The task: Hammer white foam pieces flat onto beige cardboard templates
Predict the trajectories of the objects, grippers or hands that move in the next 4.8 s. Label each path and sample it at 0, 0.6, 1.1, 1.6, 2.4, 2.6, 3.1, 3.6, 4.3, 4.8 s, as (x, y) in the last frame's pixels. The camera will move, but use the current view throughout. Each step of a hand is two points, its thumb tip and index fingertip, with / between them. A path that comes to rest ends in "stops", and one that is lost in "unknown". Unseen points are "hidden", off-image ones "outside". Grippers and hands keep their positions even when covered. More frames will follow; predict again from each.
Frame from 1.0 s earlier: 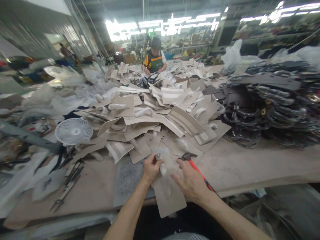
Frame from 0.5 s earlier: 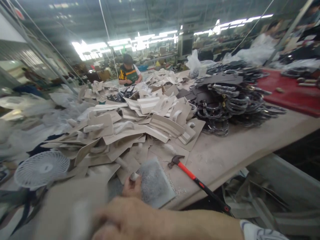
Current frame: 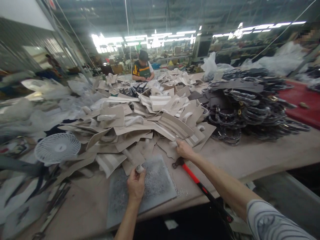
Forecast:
red and black claw hammer: (198, 183) (198, 183) (198, 183) (192, 179) (184, 127) (178, 167) (191, 175) stops
metal punch with white wrapping: (140, 170) (130, 169) (143, 162) (146, 162) (148, 164) (149, 165) (148, 163) (131, 158) (145, 159) (147, 161)
beige panel with wrapped handle: (171, 147) (162, 182) (158, 190) (158, 191) (158, 191) (158, 191) (159, 191) (162, 188) (159, 189) (160, 190)
left hand: (144, 169)/(141, 167) (135, 168)/(131, 166) (147, 162)/(146, 160) (148, 163)/(148, 161) (150, 166)/(152, 162) (151, 167)/(152, 163) (153, 165)/(151, 161) (138, 158)/(134, 156) (149, 161)/(149, 159) (150, 162)/(150, 160)
right hand: (176, 147)/(176, 147) (160, 170)/(162, 164) (161, 178)/(164, 169) (192, 179)/(194, 181) (175, 139)/(176, 143) (175, 168)/(178, 170) (161, 191)/(153, 189) (165, 183)/(157, 178) (147, 185)/(153, 175) (189, 174)/(192, 173)

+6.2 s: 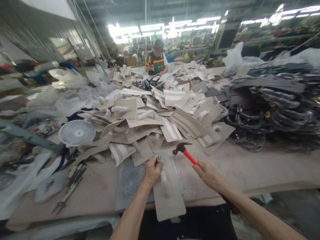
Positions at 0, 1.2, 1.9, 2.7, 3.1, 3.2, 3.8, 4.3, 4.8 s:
red and black claw hammer: (199, 167) (202, 175) (202, 175) (202, 175) (205, 175) (204, 176) (189, 165) (192, 166) (206, 172)
metal punch with white wrapping: (159, 159) hidden (135, 171) (157, 154) (159, 154) (159, 154) (162, 157) (163, 157) (164, 159)
beige panel with wrapped handle: (122, 152) (120, 152) (169, 167) (169, 182) (169, 182) (169, 182) (169, 182) (169, 182) (170, 187)
left hand: (162, 163)/(162, 158) (149, 167)/(150, 164) (138, 169)/(138, 167) (161, 154)/(160, 151) (162, 156)/(161, 152) (162, 156)/(161, 152) (163, 160)/(165, 156) (165, 158)/(166, 156) (167, 158)/(166, 155)
right hand: (195, 165)/(197, 172) (126, 162)/(122, 154) (175, 174)/(177, 177) (185, 202)/(188, 213) (205, 179)/(205, 178) (201, 179)/(203, 180) (187, 164)/(192, 170) (187, 168)/(187, 170) unknown

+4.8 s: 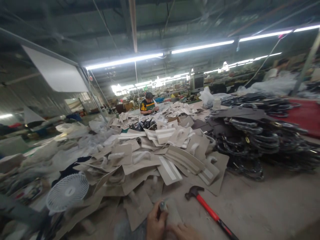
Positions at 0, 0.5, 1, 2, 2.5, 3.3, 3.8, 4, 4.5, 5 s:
red and black claw hammer: (211, 213) (211, 213) (211, 213) (196, 217) (197, 226) (216, 229) stops
metal punch with white wrapping: (163, 207) (144, 197) (159, 210) (163, 213) (163, 215) (151, 209) (154, 214) (153, 213) (150, 212) (137, 214)
beige panel with wrapped handle: (169, 170) (169, 170) (169, 170) (169, 170) (169, 170) (169, 170) (169, 170) (169, 170) (167, 168) (185, 214)
left hand: (166, 204)/(165, 201) (149, 197)/(147, 194) (163, 210)/(162, 207) (166, 218)/(168, 215) (167, 220)/(168, 213) (157, 209)/(154, 208) (156, 215)/(158, 211) (157, 213)/(158, 211) (154, 212)/(153, 210) (142, 211)/(139, 208)

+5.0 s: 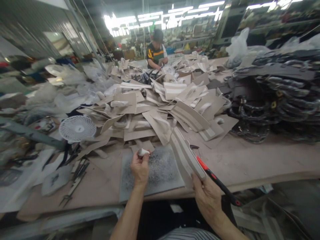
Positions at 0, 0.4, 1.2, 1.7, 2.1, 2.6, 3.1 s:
red and black claw hammer: (211, 174) (211, 174) (205, 168) (205, 171) (195, 154) (198, 143) (202, 164)
metal punch with white wrapping: (143, 153) (142, 153) (160, 149) (160, 148) (163, 149) stops
beige panel with wrapped handle: (186, 159) (171, 173) (172, 178) stops
left hand: (147, 152)/(144, 150) (147, 152)/(144, 149) (163, 150)/(162, 147) (163, 150)/(163, 148) (165, 153)/(166, 150) stops
right hand: (192, 175)/(189, 177) (180, 198)/(172, 189) (202, 173)/(204, 169) (204, 174)/(204, 173) (190, 158)/(193, 164) (192, 147)/(193, 152) (197, 163)/(199, 170)

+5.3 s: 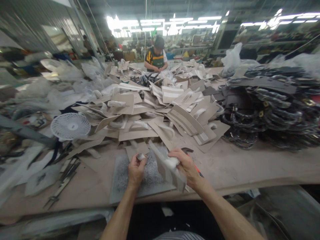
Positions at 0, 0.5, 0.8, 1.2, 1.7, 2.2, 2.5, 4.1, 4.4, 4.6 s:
red and black claw hammer: (198, 171) (198, 171) (198, 171) (194, 170) (196, 177) (175, 163) (185, 144) (194, 173) stops
metal punch with white wrapping: (142, 157) (138, 157) (148, 154) (148, 155) (151, 157) (152, 159) (153, 158) hidden (143, 156) (142, 155)
beige panel with wrapped handle: (169, 167) (160, 185) (161, 185) (161, 186) (161, 186) (161, 186) (161, 186) hidden hidden hidden
beige panel with wrapped handle: (164, 131) (164, 131) (164, 131) (164, 131) (164, 131) (164, 131) (164, 131) (164, 131) (165, 134) (164, 146)
left hand: (145, 158)/(142, 155) (142, 156)/(139, 153) (152, 155)/(150, 152) (152, 156)/(151, 154) (154, 159)/(154, 155) (155, 161)/(155, 159) (155, 161)/(156, 158) unknown
right hand: (173, 162)/(164, 155) (162, 176)/(150, 174) (161, 177)/(148, 172) (191, 169)/(188, 163) (191, 175)/(192, 175) (172, 162)/(175, 165) (177, 148)/(177, 151) (149, 148)/(149, 139) (170, 133)/(171, 128) (167, 144)/(167, 136)

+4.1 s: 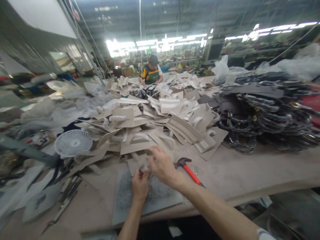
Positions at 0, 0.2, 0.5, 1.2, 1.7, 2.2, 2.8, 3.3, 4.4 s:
red and black claw hammer: (194, 177) (194, 177) (194, 177) (194, 177) (197, 181) (183, 168) (178, 171) (203, 182) (203, 182)
metal punch with white wrapping: hidden (144, 168) (143, 167) (150, 163) (152, 164) (155, 165) (155, 168) (154, 166) (155, 163)
beige panel with wrapped handle: (163, 141) (165, 144) (165, 156) (164, 193) (164, 195) (164, 195) (164, 195) (164, 195) (169, 198)
right hand: (150, 159)/(150, 150) (170, 143)/(170, 137) (168, 154)/(167, 146) (168, 183)/(168, 176) (194, 181)/(196, 179) (179, 171)/(181, 176) (177, 173)/(179, 175) (173, 189)/(162, 183) (161, 181)/(162, 174)

